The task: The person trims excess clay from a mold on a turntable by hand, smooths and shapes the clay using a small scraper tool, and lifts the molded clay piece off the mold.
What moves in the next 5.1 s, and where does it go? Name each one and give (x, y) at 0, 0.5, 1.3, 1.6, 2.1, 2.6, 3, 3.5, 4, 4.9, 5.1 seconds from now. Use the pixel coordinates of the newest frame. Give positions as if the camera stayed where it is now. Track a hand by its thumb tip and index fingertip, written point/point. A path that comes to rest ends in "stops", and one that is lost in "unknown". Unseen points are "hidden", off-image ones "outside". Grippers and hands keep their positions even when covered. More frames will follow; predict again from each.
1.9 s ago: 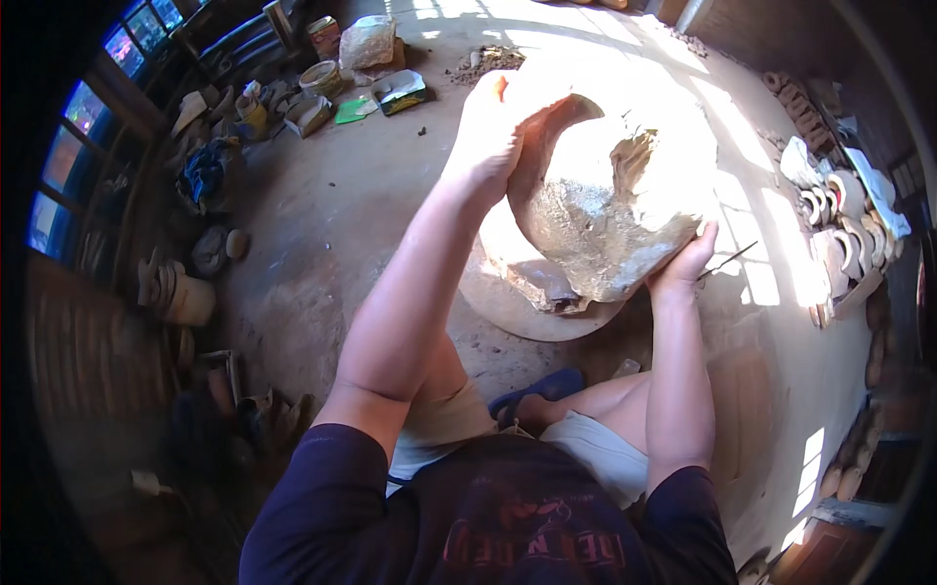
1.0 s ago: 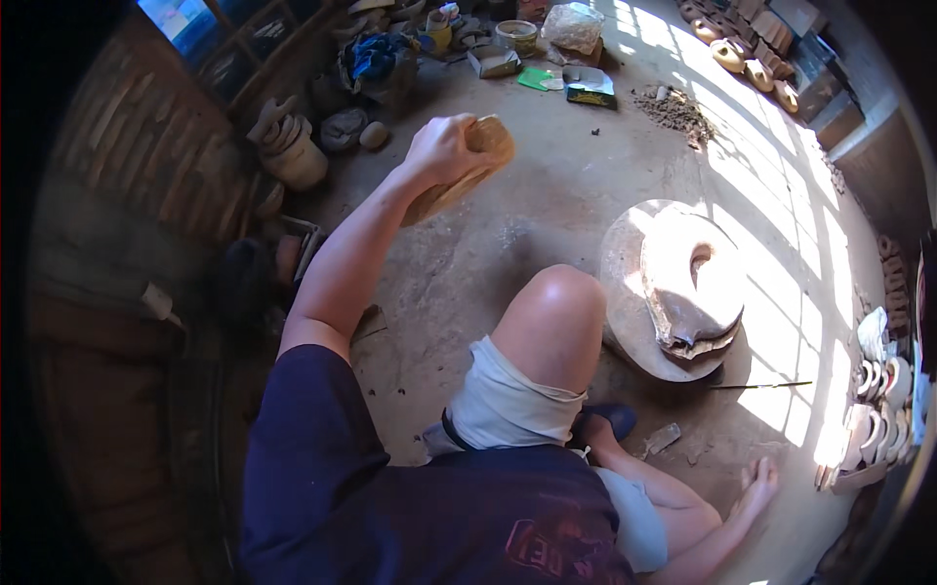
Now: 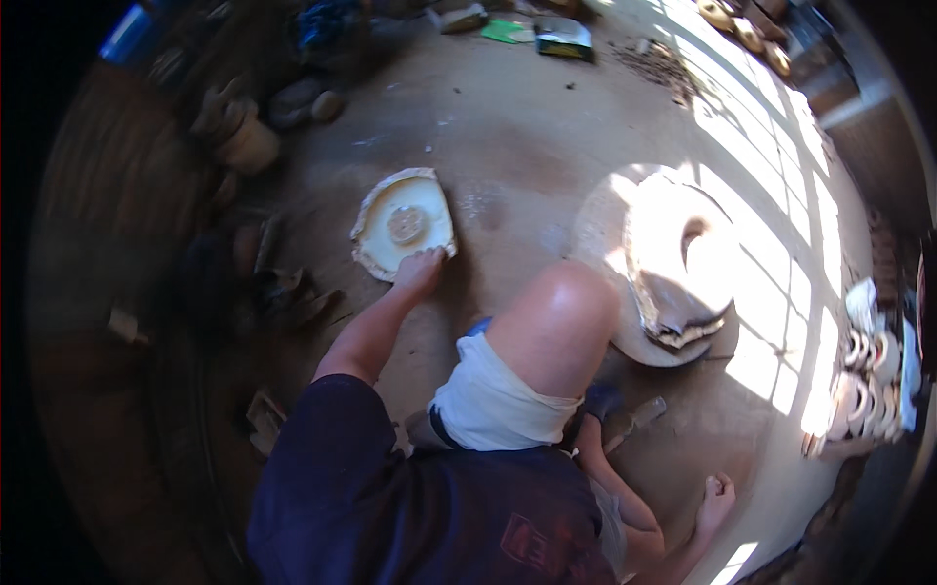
plaster mold half with central boss: (404, 224) (459, 234) stops
ring-shaped clay vessel: (685, 256) (685, 256) (685, 256) (685, 256) (662, 224) (709, 279) (686, 258) stops
rough-edged plaster mold base: (675, 295) (675, 295) (675, 295) (675, 295) (650, 264) (699, 316) (671, 288) (671, 288) (671, 288) (657, 283) (656, 283)
round turntable: (654, 271) (654, 271) (654, 271) (654, 271) (639, 263) (671, 294) (652, 268) (652, 268) (652, 268) (660, 271) (662, 271)
small lump of clay: hidden hidden outside outside outside (663, 556) (649, 431) (630, 379) (628, 376) (582, 248) (584, 260)
left hand: (436, 267)/(437, 256) (511, 185)/(500, 196) (619, 193)/(608, 197) (574, 193)/(562, 192) (593, 217)/(577, 216) (700, 391)/(680, 367) (664, 428)/(638, 418) (638, 390)/(617, 397) (633, 378)/(616, 391) (594, 264)/(591, 247) (597, 277)/(593, 259)
right hand: (713, 480)/(718, 477) (676, 568)/(677, 569) outside outside outside (657, 560)/(659, 556) (641, 432)/(652, 426) (625, 401)/(636, 392) (632, 392)/(637, 385) (704, 318)/(704, 318) (702, 319)/(701, 314)

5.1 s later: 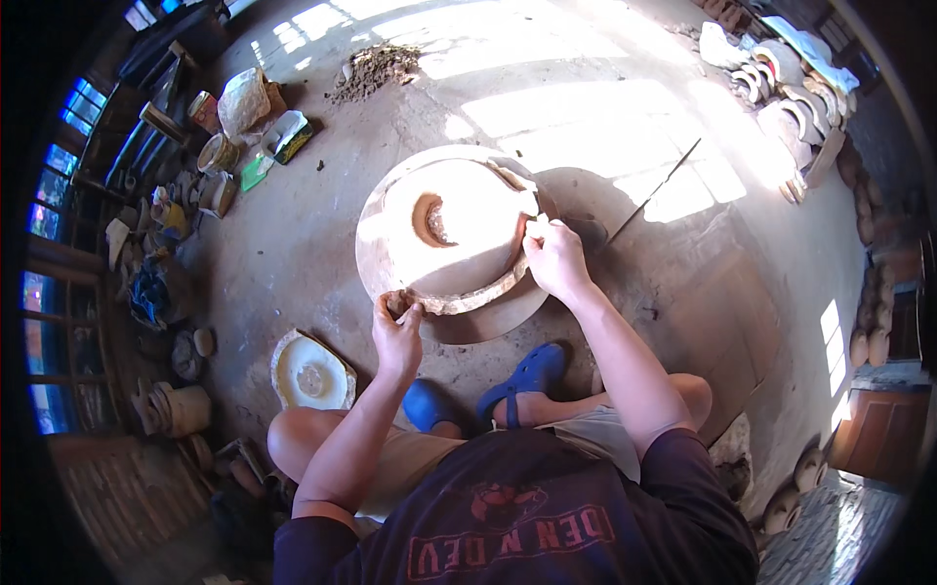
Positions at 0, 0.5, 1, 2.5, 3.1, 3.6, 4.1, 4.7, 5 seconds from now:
small lump of clay: (395, 304) (413, 311) (462, 338) (360, 252) (355, 279) (355, 272) (355, 265) (374, 277) (378, 284)
left hand: (415, 305)/(402, 295) (420, 308)/(425, 299) (461, 328)/(478, 339) (372, 246)/(368, 244) (373, 270)/(371, 269) (486, 331)/(493, 344) (365, 254)/(369, 259) (387, 271)/(382, 269) (394, 277)/(387, 276)
right hand: (532, 240)/(530, 237) (525, 261)/(525, 244) (482, 351)/(479, 328) (533, 223)/(530, 215) (531, 264)/(533, 242) (488, 353)/(485, 337) (547, 235)/(548, 230) (534, 250)/(531, 240) (526, 275)/(525, 256)

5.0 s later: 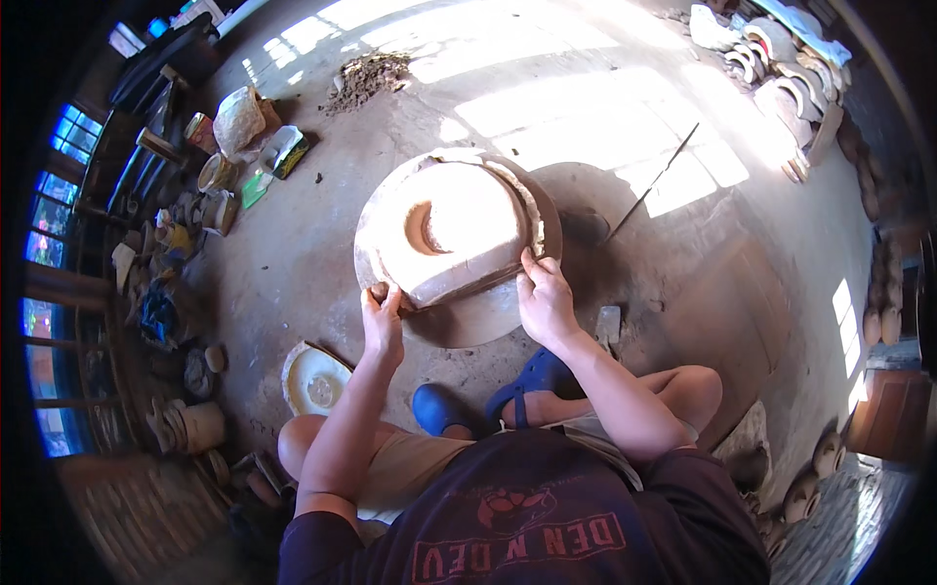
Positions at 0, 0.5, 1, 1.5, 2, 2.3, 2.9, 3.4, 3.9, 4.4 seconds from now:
rough-edged plaster mold base: (463, 256) (451, 263) (449, 273) (457, 266) stops
round turntable: (458, 250) (452, 255) (441, 260) (453, 254) stops
small lump of clay: (379, 292) (425, 317) (484, 346) (348, 264) hidden hidden hidden hidden (479, 354) hidden
left hand: (394, 285)/(387, 284) (427, 307)/(431, 304) (501, 344)/(513, 361) (355, 256)/(361, 261) (359, 271)/(372, 275) (371, 287)/(384, 288) (402, 308)/(416, 302) (444, 326)/(457, 324) (491, 348)/(495, 361) (421, 300)/(436, 301)
right hand: (525, 275)/(523, 255) (531, 265)/(530, 255) (502, 362)/(498, 346) (541, 275)/(546, 274) (543, 233)/(543, 231) (539, 226)/(537, 222) (532, 247)/(532, 239) (499, 312)/(500, 289) (492, 364)/(491, 355) (535, 233)/(539, 233)

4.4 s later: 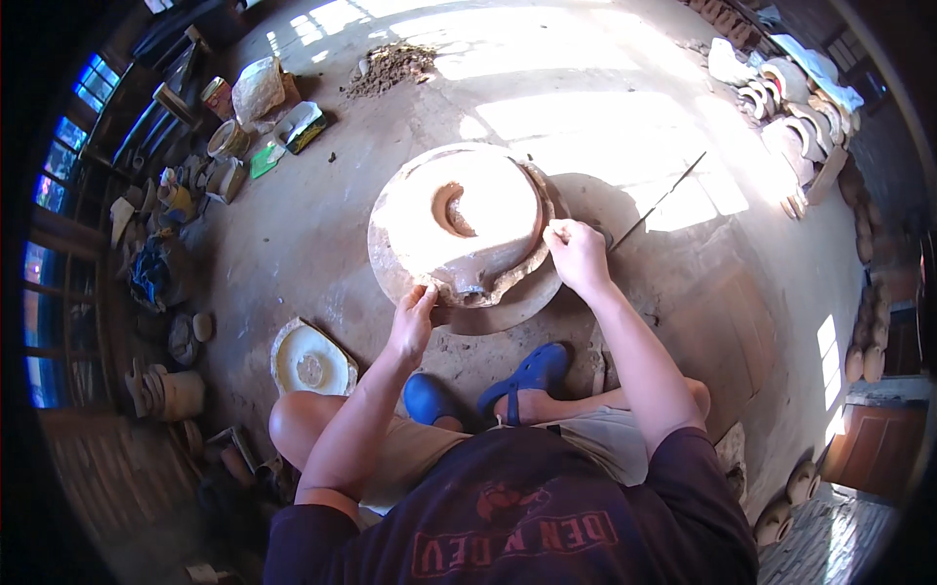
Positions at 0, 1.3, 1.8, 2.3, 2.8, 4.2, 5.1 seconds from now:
small lump of clay: hidden hidden hidden (497, 330) (425, 294) (418, 295) hidden
left hand: (433, 285)/(446, 288) (470, 301)/(484, 293) (466, 306)/(476, 306) (499, 326)/(505, 340) (428, 289)/(437, 284) (434, 287)/(423, 283) (393, 243)/(406, 240)
right hand: (551, 233)/(553, 233) (527, 277)/(523, 263) (533, 310)/(527, 295) (514, 340)/(515, 330) (531, 293)/(530, 282) (466, 223)/(469, 222) (472, 274)/(477, 268)

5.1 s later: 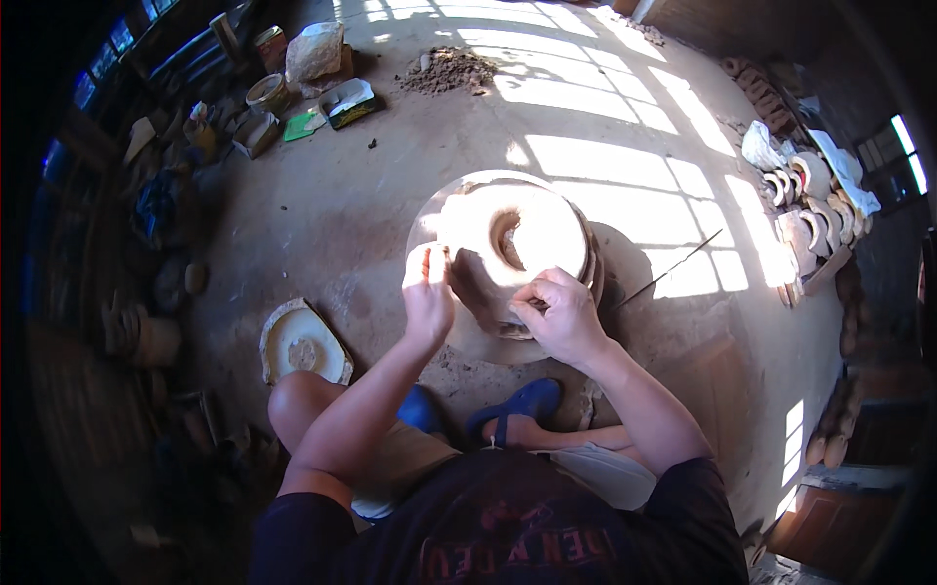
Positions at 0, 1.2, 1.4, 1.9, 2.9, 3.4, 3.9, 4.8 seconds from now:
rough-edged plaster mold base: (523, 284) (510, 291) (500, 286) (500, 284) (494, 263) (494, 263) (494, 263) (507, 285)
left hand: (440, 255)/(452, 254) (468, 313)/(475, 308) (452, 298)/(459, 289) (421, 241)/(434, 238) (547, 377)/(554, 376) (394, 218)/(377, 215) (395, 216)/(430, 232) (429, 268)/(446, 287)
right hand: (517, 307)/(521, 302) (526, 250)/(522, 243) (520, 258)/(518, 259) (527, 266)/(520, 252) (584, 407)/(587, 392) (706, 455)/(717, 451) (576, 514)/(577, 514) (571, 525)/(577, 528)

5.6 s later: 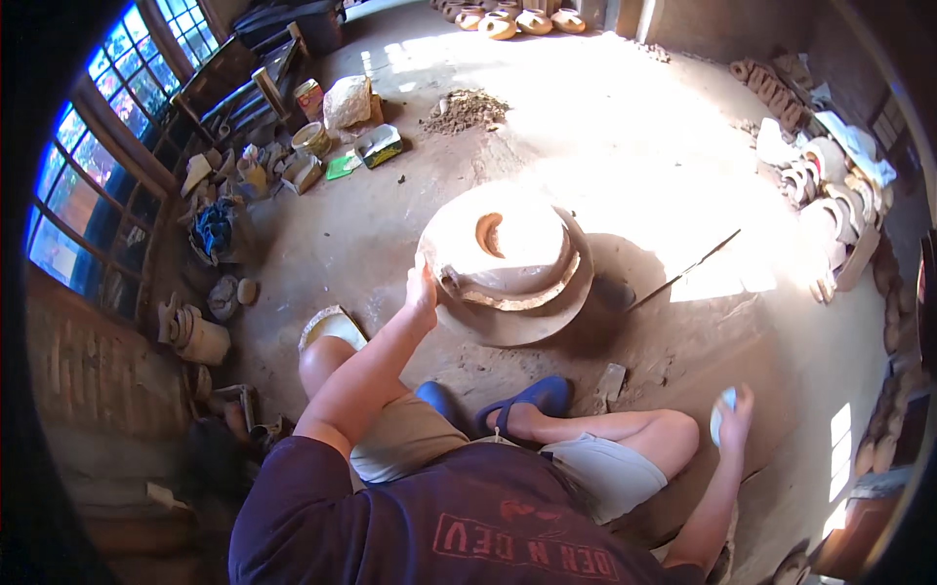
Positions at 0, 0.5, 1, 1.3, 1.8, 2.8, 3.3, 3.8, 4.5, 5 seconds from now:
rough-edged plaster mold base: (511, 276) (487, 257) (487, 257) (487, 257) (509, 277) (507, 279) (507, 281) (503, 280) (495, 276) (493, 272)
small light-blue scraper: (722, 415) (496, 241) (397, 245) (404, 260) (474, 225) hidden hidden hidden hidden hidden
left hand: (419, 254)/(443, 264) (458, 256)/(458, 253) (471, 279)/(479, 282) (470, 279)/(480, 286) (453, 279)/(458, 271) (440, 289)/(441, 288) (488, 311)/(488, 306) (488, 316)/(503, 317) (469, 307)/(482, 311) (469, 302)/(476, 295)
right hand: (719, 402)/(731, 388) (533, 231)/(529, 232) (480, 253)/(480, 259) (478, 280)/(477, 276) (545, 232)/(540, 251) (523, 229)/(527, 221) (507, 244)/(511, 239) (513, 256)/(515, 250) stops

